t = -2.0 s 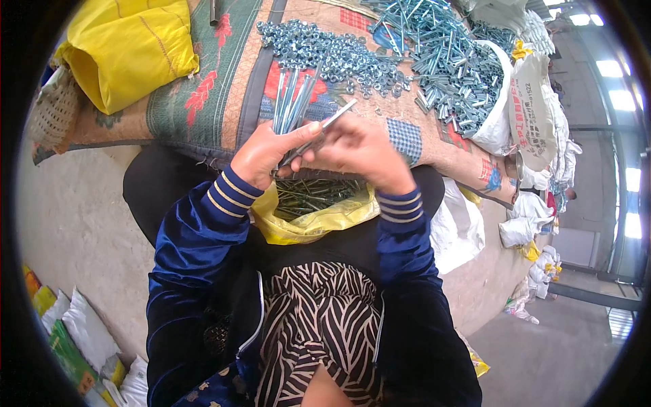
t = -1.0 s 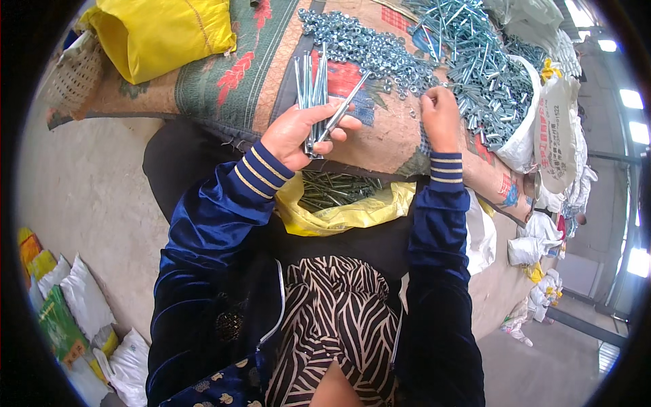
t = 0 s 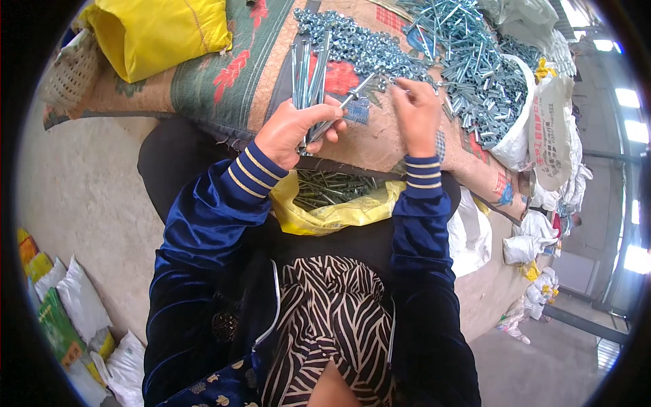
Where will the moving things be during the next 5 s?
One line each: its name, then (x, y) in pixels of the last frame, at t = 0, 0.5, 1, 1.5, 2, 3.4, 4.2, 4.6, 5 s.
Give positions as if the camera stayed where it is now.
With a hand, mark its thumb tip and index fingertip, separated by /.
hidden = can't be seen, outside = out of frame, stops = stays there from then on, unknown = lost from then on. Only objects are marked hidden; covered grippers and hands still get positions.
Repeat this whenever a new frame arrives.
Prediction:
bunch of long silver bolts: (308, 83) (317, 92) (325, 97) (339, 103) (337, 105) (369, 150) (339, 111) (372, 82) (373, 93)
long silver bolt: (344, 104) (351, 115) (344, 128) (392, 114) (394, 118) (409, 155) hidden hidden hidden
small metal nut: hidden (387, 92) (375, 116) (387, 117) (387, 122) (399, 157) hidden hidden hidden
left hand: (337, 111)/(339, 110) (345, 118)/(344, 122) (347, 127)/(343, 131) (362, 129)/(359, 134) (359, 135)/(351, 147) (386, 180)/(371, 170) (353, 140)/(346, 148) (383, 105)/(383, 108) (384, 121)/(380, 124)
right hand: (398, 90)/(400, 81) (397, 91)/(393, 83) (379, 115)/(374, 114) (421, 92)/(404, 94) (420, 98)/(405, 98) (414, 136)/(402, 129) (412, 149)/(411, 140) (447, 103)/(448, 100) (429, 95)/(422, 82)

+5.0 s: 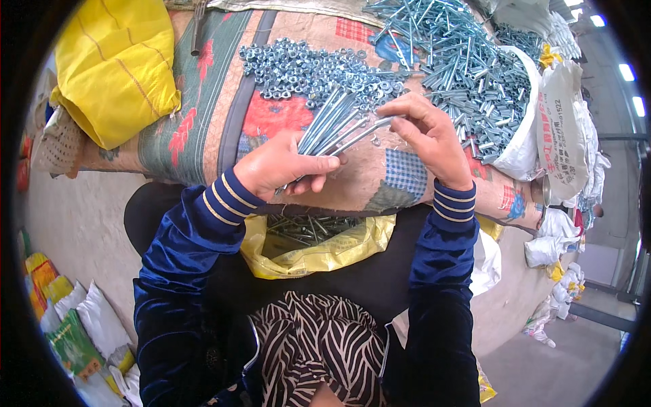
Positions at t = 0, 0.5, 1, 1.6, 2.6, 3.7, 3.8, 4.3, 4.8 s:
bunch of long silver bolts: (323, 130) (293, 116) (215, 92) (277, 114) (289, 111) (285, 115) (295, 119) (300, 119) (304, 111)
long silver bolt: (348, 144) (337, 132) (254, 60) hidden hidden hidden hidden hidden hidden
long silver bolt: hidden hidden hidden (317, 113) (331, 114) (346, 134) (359, 130) (365, 127) (363, 120)
left hand: (336, 162)/(340, 163) (319, 134)/(321, 147) (246, 83)/(266, 90) (306, 124)/(310, 131) (316, 126)/(320, 132) (310, 124)/(315, 133) (317, 140)/(317, 148) (322, 146)/(319, 141) (322, 144)/(319, 131)
right hand: (393, 119)/(383, 105) (391, 112)/(391, 108) (404, 113)/(406, 112) (391, 114)/(396, 111) (373, 90)/(377, 72) (348, 133)/(348, 130) (365, 125)/(364, 121) (375, 124)/(373, 119) (390, 102)/(375, 95)

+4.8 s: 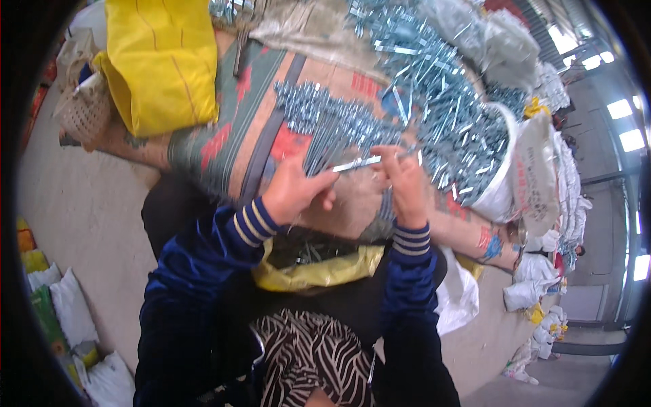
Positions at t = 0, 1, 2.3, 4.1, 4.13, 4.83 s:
bunch of long silver bolts: (323, 149) (311, 148) (338, 173) (309, 168) (307, 164) (308, 154)
long silver bolt: (368, 162) (361, 190) hidden hidden hidden hidden
left hand: (335, 177)/(333, 167) (322, 159)/(331, 172) (337, 201)/(338, 207) (317, 168)/(333, 170) (317, 164)/(332, 166) (325, 169)/(332, 176)
right hand: (390, 149)/(378, 143) (354, 201)/(357, 197) (380, 143)/(375, 133) (348, 182)/(349, 158) (336, 190)/(340, 163) (414, 157)/(417, 156)

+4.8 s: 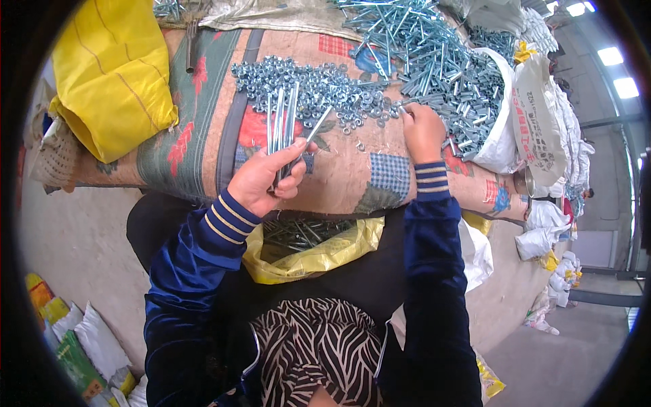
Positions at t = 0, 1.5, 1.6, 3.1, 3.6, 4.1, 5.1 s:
bunch of long silver bolts: (281, 130) (287, 127) (286, 126) (287, 131) (281, 129) (280, 126) (263, 120)
long silver bolt: (309, 138) (312, 136) (310, 132) (318, 150) (309, 148) (312, 149) (300, 136)
left hand: (303, 143)/(312, 149) (305, 136)/(315, 149) (304, 137)/(314, 148) (311, 152)/(309, 157) (305, 145)/(310, 153) (307, 147)/(308, 152) (290, 140)/(291, 139)
right hand: (405, 113)/(409, 111) (352, 133)/(349, 134) (370, 116)/(367, 118) (357, 122)/(351, 112) (345, 116)/(350, 105) (346, 115)/(348, 104) (341, 109)/(340, 104)

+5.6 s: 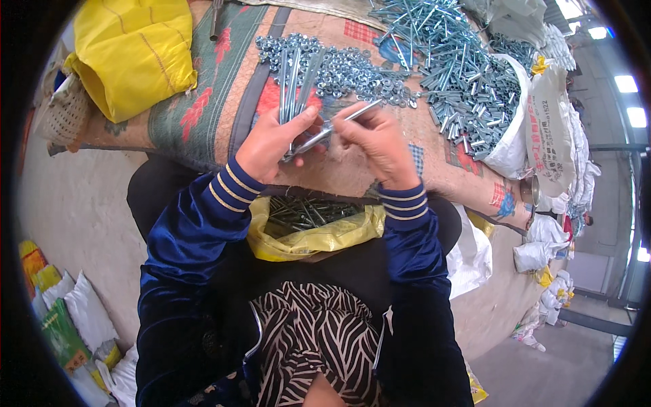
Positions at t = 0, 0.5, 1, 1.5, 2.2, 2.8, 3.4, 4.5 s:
bunch of long silver bolts: (293, 94) (319, 112) (312, 107) (319, 112) (320, 117) (320, 124) (317, 121) (290, 105)
long silver bolt: (334, 129) (364, 123) (370, 116) (373, 116) (366, 133) hidden hidden hidden
long silver bolt: hidden hidden hidden hidden hidden (343, 128) (345, 138) (321, 109)
short metal sleeve: hidden hidden hidden hidden hidden (402, 105) (382, 118) hidden
small metal nut: (332, 128) (363, 123) (363, 118) (361, 121) (351, 141) hidden hidden hidden
left hand: (315, 105)/(323, 118) (333, 131)/(335, 151) (332, 136)/(331, 139) (334, 136)/(329, 136) (328, 140)/(322, 139) (328, 148)/(331, 150) (329, 140)/(337, 145) (312, 116)/(316, 124)
right hand: (338, 127)/(337, 119) (374, 113)/(369, 103) (381, 107)/(376, 108) (387, 100)/(373, 93) (353, 145)/(353, 132) (411, 108)/(405, 101) (395, 115)/(392, 103) (382, 133)/(384, 126)

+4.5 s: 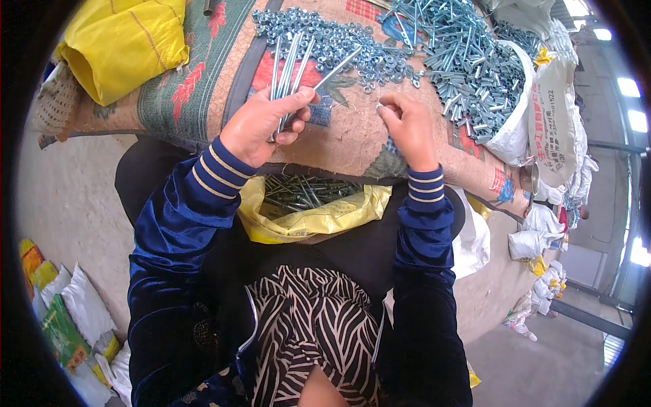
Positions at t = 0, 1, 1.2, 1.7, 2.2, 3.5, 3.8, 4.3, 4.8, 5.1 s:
bunch of long silver bolts: (287, 79) (283, 72) (271, 68) (299, 84) (305, 81) (312, 81) (314, 83) (313, 87) (314, 87) (304, 82)
long silver bolt: (319, 84) (323, 74) (310, 68) (334, 96) (345, 100) (371, 91) (373, 91) (371, 97) (376, 96) (358, 130)
short metal sleeve: hidden hidden hidden hidden hidden (341, 101) (342, 104) (337, 108) (340, 107) (344, 151)
left hand: (310, 91)/(314, 100) (309, 88)/(315, 94) (298, 79)/(303, 86) (319, 103)/(319, 110) (325, 98)/(332, 105) (334, 108)/(330, 105) (332, 112)/(328, 107) (330, 115)/(326, 113) (332, 114)/(328, 115) (310, 100)/(315, 114)
right hand: (383, 111)/(384, 104) (367, 65)/(365, 48) (349, 77)/(343, 65) (384, 73)/(382, 66) (337, 104)/(334, 91) (377, 80)/(371, 77) (371, 79)/(370, 71) (350, 108)/(350, 92) (351, 106)/(351, 97) (365, 141)/(364, 121)

